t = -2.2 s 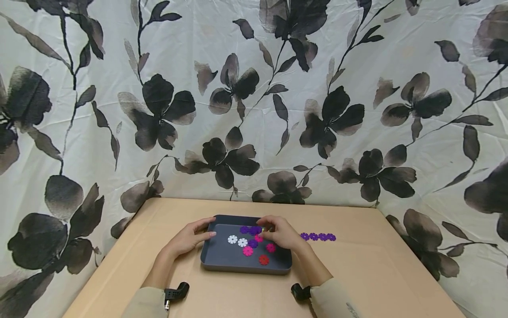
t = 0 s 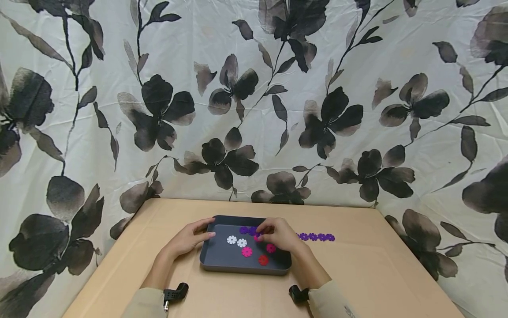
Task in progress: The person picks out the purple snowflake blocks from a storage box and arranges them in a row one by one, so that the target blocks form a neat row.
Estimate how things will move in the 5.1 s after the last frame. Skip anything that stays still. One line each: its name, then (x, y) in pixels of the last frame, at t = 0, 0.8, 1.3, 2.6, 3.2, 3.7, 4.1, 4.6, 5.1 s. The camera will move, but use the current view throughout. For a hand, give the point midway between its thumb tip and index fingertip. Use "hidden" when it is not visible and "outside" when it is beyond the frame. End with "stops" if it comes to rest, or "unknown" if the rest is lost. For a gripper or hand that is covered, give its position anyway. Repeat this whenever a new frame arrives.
purple snowflake block: (257, 237) (283, 221) (309, 215) (335, 226) (339, 232) (338, 235) stops
right hand: (256, 237) (281, 222) (307, 216) (335, 227) (339, 235) (340, 238) (340, 236) (321, 217) (292, 216)

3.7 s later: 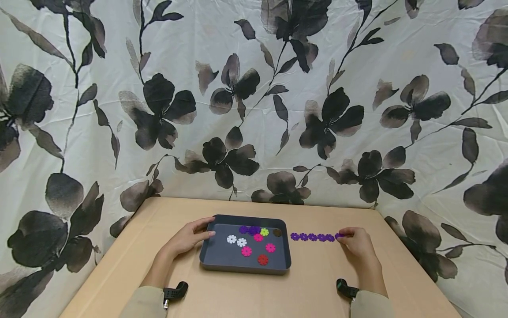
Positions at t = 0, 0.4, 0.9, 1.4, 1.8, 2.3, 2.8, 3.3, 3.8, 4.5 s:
right hand: (339, 238) (339, 237) (321, 218) (292, 217) (276, 219) (254, 226) (251, 228) (248, 231) stops

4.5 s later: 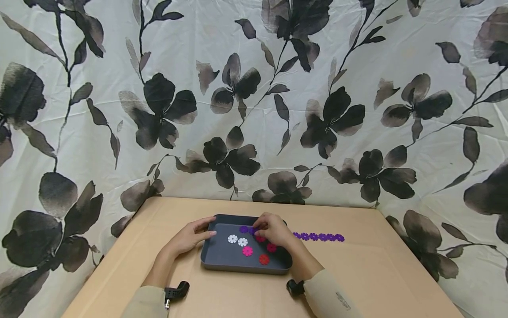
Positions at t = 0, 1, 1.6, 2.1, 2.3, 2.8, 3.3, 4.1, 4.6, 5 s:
purple snowflake block: (257, 232) (280, 220) (302, 216) (319, 216) (325, 216) (334, 219) (343, 225) (348, 234) stops
right hand: (253, 233) (278, 222) (301, 218) (320, 216) (326, 217) (336, 219) (344, 226) (349, 236) (349, 238) (351, 229)

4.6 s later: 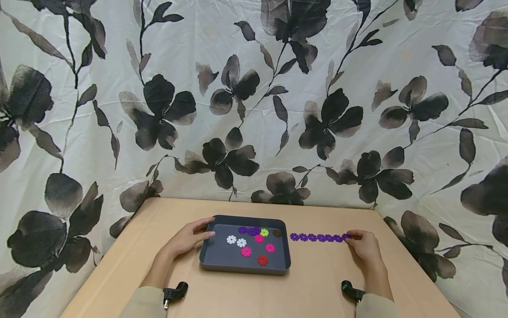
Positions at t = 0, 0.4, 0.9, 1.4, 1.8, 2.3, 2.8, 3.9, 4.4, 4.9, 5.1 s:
right hand: (348, 238) (349, 229) (325, 214) (295, 213) (275, 218) (257, 226) (250, 231) (248, 236) (249, 237) (249, 233) (253, 229)

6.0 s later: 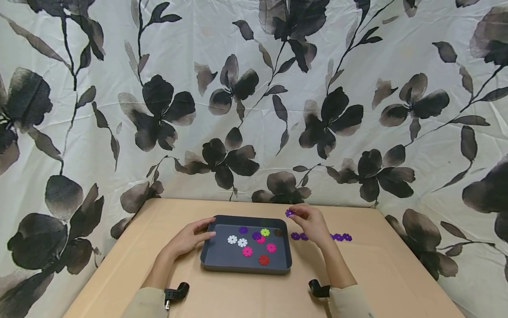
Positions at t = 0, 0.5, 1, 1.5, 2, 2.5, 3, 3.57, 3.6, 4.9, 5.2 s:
purple snowflake block: (289, 214) (313, 211) (328, 215) (335, 218) (346, 224) (353, 230) (355, 233) (356, 235) (356, 235) hidden (356, 238)
right hand: (289, 214) (313, 212) (330, 215) (337, 219) (347, 225) (355, 231) (357, 235) (358, 236) (358, 237) (331, 211) (316, 208)

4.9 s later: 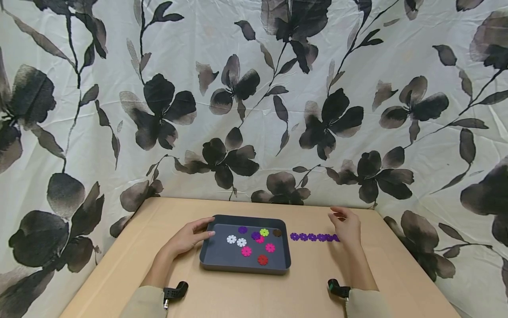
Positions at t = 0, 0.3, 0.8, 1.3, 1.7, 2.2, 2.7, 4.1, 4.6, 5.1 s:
purple snowflake block: (256, 236) (256, 236) (256, 236) (256, 236) (256, 236) (256, 236) (256, 235) (256, 235) (260, 230) (286, 215)
right hand: (330, 212) (315, 209) (291, 213) (273, 217) (258, 224) (252, 232) (253, 235) (254, 238) (257, 229) (284, 216)

